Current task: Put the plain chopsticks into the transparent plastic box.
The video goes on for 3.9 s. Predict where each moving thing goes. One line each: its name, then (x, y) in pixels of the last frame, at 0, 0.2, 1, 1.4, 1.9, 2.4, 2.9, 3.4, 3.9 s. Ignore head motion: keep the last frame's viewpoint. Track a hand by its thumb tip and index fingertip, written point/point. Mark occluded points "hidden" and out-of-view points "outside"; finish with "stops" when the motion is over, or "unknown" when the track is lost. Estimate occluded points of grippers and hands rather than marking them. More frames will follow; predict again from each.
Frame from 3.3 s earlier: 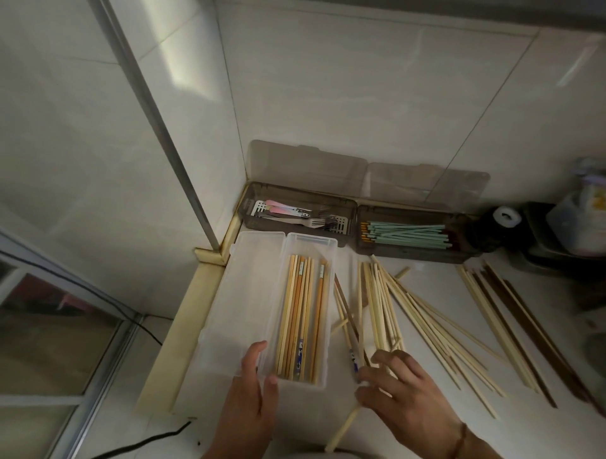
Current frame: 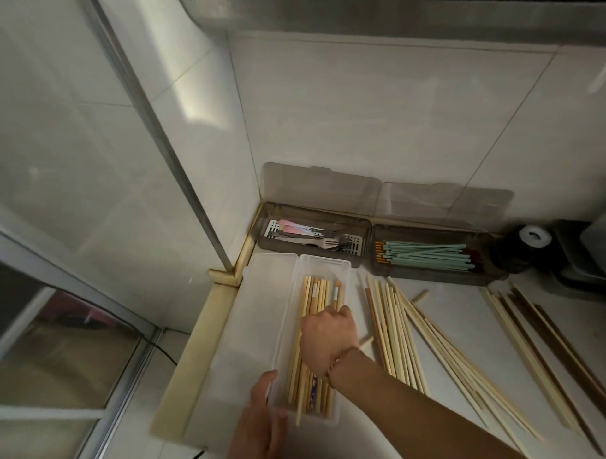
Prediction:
plain bamboo chopstick: (305, 364) (307, 352) hidden hidden hidden hidden hidden hidden hidden
plain bamboo chopstick: hidden hidden (426, 347) (419, 340) (310, 326) (308, 346) hidden hidden hidden
plain bamboo chopstick: hidden hidden hidden hidden hidden hidden (415, 367) (416, 349) (304, 349)
right hand: (313, 336)/(312, 336) (318, 327)/(318, 329) (416, 350)/(418, 354) (419, 346)/(419, 351) (307, 324)/(299, 322) (305, 351)/(299, 340) (418, 358)/(416, 365) (415, 351)/(405, 340) (306, 338)/(306, 349)

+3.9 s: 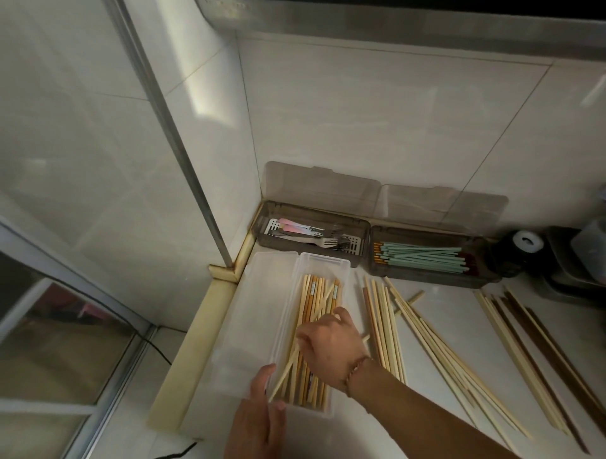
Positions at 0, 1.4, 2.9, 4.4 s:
right hand: (304, 333)/(304, 344) (400, 320)/(399, 317) (392, 333)/(383, 330) (387, 350)/(388, 357)

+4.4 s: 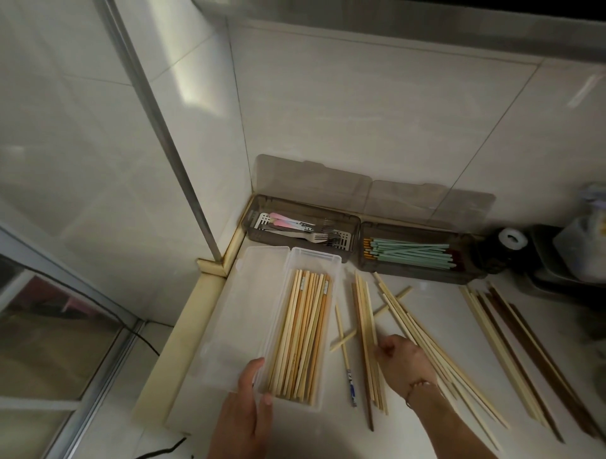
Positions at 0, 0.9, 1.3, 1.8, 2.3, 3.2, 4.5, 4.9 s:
plain bamboo chopstick: (377, 346) (302, 333) hidden hidden hidden hidden hidden hidden
plain bamboo chopstick: hidden hidden (370, 339) (372, 342) (373, 282) (294, 332) stops
plain bamboo chopstick: hidden hidden hidden hidden (363, 341) (363, 341) (299, 333) (297, 333)
plain bamboo chopstick: hidden hidden hidden hidden (366, 345) (366, 345) (366, 345) (386, 338)
right hand: (374, 344)/(375, 351) (289, 336)/(297, 320) (366, 317)/(366, 309) (371, 337)/(369, 339) (362, 297)/(378, 272) (366, 315)/(364, 308) (292, 336)/(294, 324) (386, 327)/(388, 318)

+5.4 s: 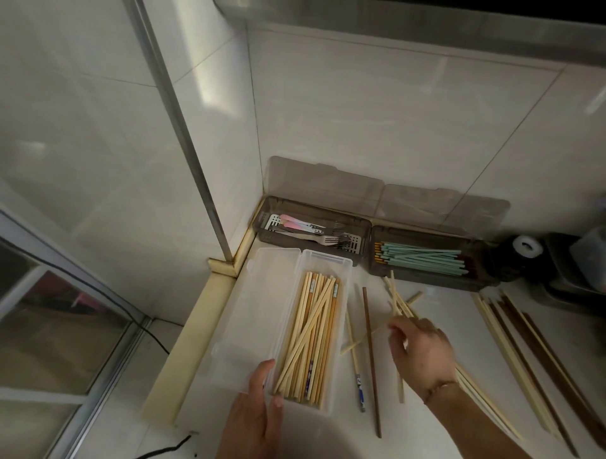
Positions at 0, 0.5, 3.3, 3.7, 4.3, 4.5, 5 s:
plain bamboo chopstick: (397, 336) (357, 355) hidden hidden hidden hidden hidden
plain bamboo chopstick: hidden hidden (343, 297) (313, 330) hidden hidden hidden
right hand: (395, 337)/(389, 329) (352, 319)/(348, 305) (336, 298)/(329, 281) (302, 317)/(305, 308) (408, 322)/(404, 315) (426, 346)/(426, 345) (435, 339)/(433, 340)

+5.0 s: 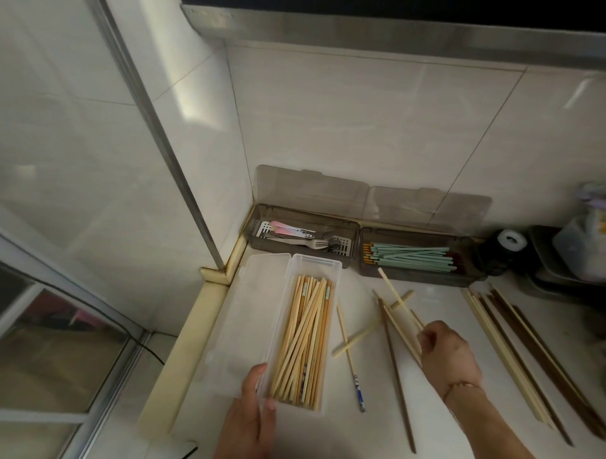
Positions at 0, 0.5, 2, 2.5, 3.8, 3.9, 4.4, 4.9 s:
plain bamboo chopstick: (419, 326) (296, 341) hidden hidden hidden hidden hidden hidden
plain bamboo chopstick: (418, 357) (418, 357) (360, 306) (300, 336) hidden hidden hidden hidden
plain bamboo chopstick: hidden hidden hidden (420, 364) (313, 298) (307, 315) hidden hidden
left hand: (275, 401)/(271, 365) (275, 400)/(269, 362) (277, 398)/(266, 361) (291, 397)/(266, 362) (276, 395)/(264, 357) (280, 383)/(263, 353) (274, 398)/(263, 361) (277, 401)/(268, 361)
right hand: (425, 335)/(423, 336) (295, 336)/(295, 346) (355, 312)/(346, 302) (287, 339)/(296, 328) (311, 296)/(303, 297) (307, 307)/(301, 309) (368, 325)/(365, 315) (423, 392)/(431, 389)

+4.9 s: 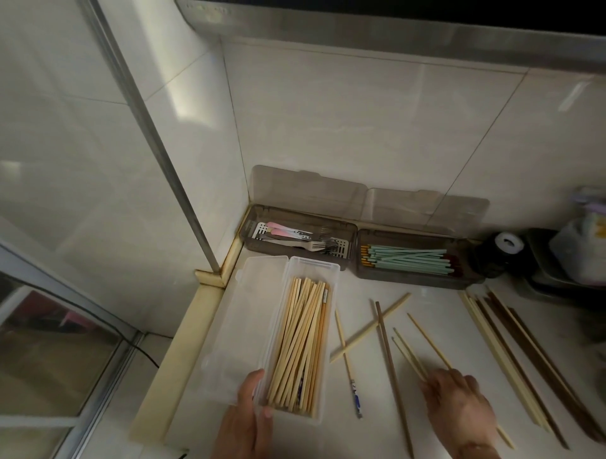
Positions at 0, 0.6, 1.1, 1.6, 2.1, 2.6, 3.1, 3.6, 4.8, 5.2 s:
blue-patterned chopstick: (347, 363) (347, 363) (347, 363) (347, 363) (347, 363) (347, 363) (347, 363) (347, 363) (348, 364) (354, 379)
plain bamboo chopstick: (431, 390) (363, 324) (299, 341) hidden hidden hidden hidden hidden hidden hidden
plain bamboo chopstick: (433, 383) (433, 383) (433, 383) (436, 378) (366, 321) (304, 338) hidden hidden hidden hidden
plain bamboo chopstick: (460, 380) (460, 380) (460, 380) (460, 380) (460, 380) (460, 380) (462, 382) (404, 315) hidden hidden
left hand: (274, 409)/(265, 367) (272, 406)/(261, 366) (285, 399)/(258, 362) (276, 404)/(263, 365) (273, 407)/(263, 365) (284, 402)/(259, 367) (270, 408)/(263, 369) (282, 407)/(265, 365) (273, 408)/(263, 368) (273, 408)/(268, 369)
right hand: (421, 396)/(428, 393) (364, 299)/(355, 292) (297, 328)/(297, 311) (427, 373)/(433, 362) (365, 300)/(355, 294) (297, 324)/(299, 303) (423, 351)/(429, 334) (407, 303)/(402, 291) (350, 375)/(351, 353) (356, 388)/(343, 373)

